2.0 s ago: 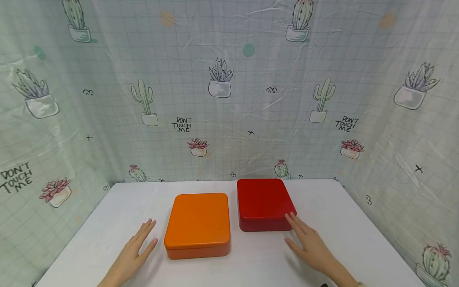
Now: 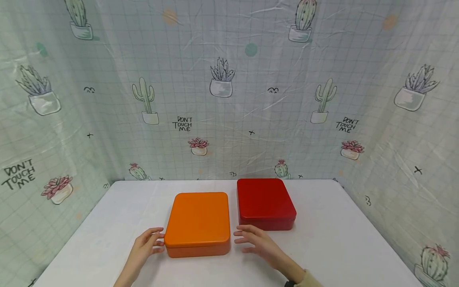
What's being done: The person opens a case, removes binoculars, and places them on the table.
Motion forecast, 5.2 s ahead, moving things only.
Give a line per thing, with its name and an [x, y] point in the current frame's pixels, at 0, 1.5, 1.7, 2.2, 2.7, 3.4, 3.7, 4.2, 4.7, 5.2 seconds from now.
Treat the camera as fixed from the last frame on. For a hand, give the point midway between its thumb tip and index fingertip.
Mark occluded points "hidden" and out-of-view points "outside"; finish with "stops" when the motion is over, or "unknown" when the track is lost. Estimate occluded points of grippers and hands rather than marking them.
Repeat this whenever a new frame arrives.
left hand: [159, 231] [160, 236] [161, 237] [162, 237] stops
right hand: [237, 230] [230, 231] [230, 232] [229, 233] [227, 234] [223, 235] stops

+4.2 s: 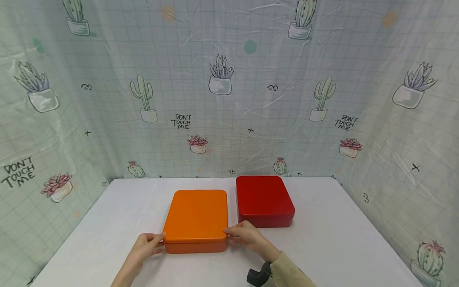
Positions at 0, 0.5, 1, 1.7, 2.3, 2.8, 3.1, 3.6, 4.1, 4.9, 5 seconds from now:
left hand: [162, 238] [162, 238] [162, 238] [163, 236] [162, 235] [161, 232] [160, 231] [161, 231] [161, 230] stops
right hand: [223, 233] [224, 232] [223, 233] [223, 230] [223, 228] [224, 226] [224, 227] [225, 227] [224, 226] [226, 223] [226, 222]

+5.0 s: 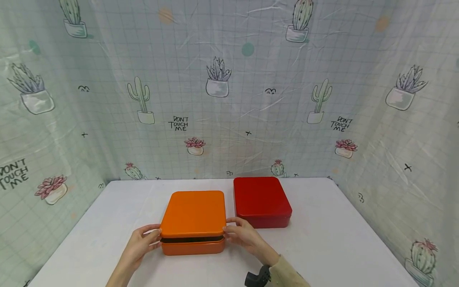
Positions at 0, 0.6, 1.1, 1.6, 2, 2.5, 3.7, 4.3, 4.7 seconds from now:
orange square lid: [194, 211] [194, 210] [193, 208] [195, 206] [198, 207] [204, 212] [235, 229] [251, 241] [257, 247]
left hand: [158, 230] [158, 229] [157, 227] [159, 224] [162, 225] [167, 229] [197, 241] [211, 251] [217, 256]
right hand: [222, 225] [222, 223] [221, 222] [223, 221] [228, 221] [233, 227] [269, 245] [286, 254] [292, 259]

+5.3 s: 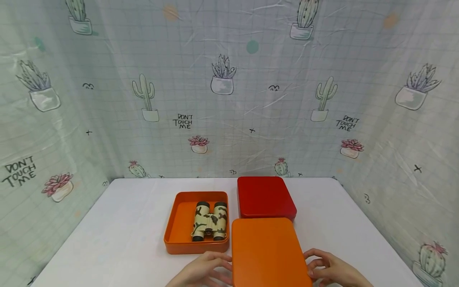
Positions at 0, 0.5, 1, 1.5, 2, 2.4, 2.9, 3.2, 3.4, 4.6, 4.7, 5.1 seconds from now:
left hand: [229, 264] [231, 267] [231, 270] [233, 273] [231, 273] [231, 272] [229, 268] [229, 265] [228, 263] [198, 229] [195, 227] [189, 222]
right hand: [303, 266] [304, 267] [304, 267] [304, 271] [305, 268] [305, 265] [304, 265] [303, 262] [301, 257] [264, 245] [262, 245] [251, 244]

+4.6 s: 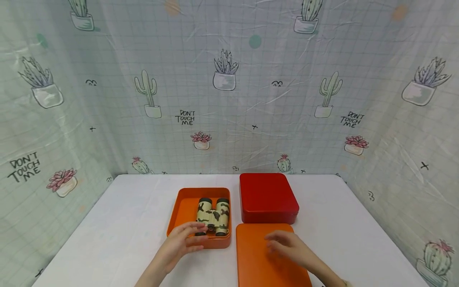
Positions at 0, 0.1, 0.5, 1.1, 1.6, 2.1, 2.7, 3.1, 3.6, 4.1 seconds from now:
left hand: [200, 226] [197, 223] [191, 219] [196, 216] [205, 218] [211, 222] [213, 220] stops
right hand: [266, 242] [264, 242] [253, 241] [244, 240] [236, 241] [229, 243] [228, 247] [228, 248] unknown

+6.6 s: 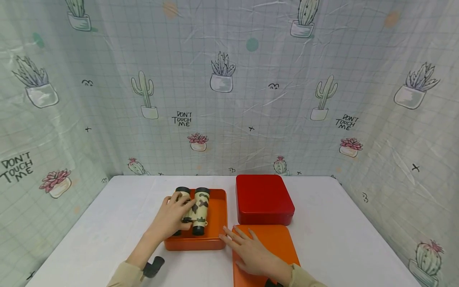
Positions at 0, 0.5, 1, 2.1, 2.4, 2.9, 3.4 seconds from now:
camouflage binoculars: [191, 210] [182, 210] [171, 211] [151, 214] [147, 215] [148, 219] [147, 221]
left hand: [193, 213] [184, 213] [172, 213] [151, 216] [147, 217] [147, 221] [147, 223]

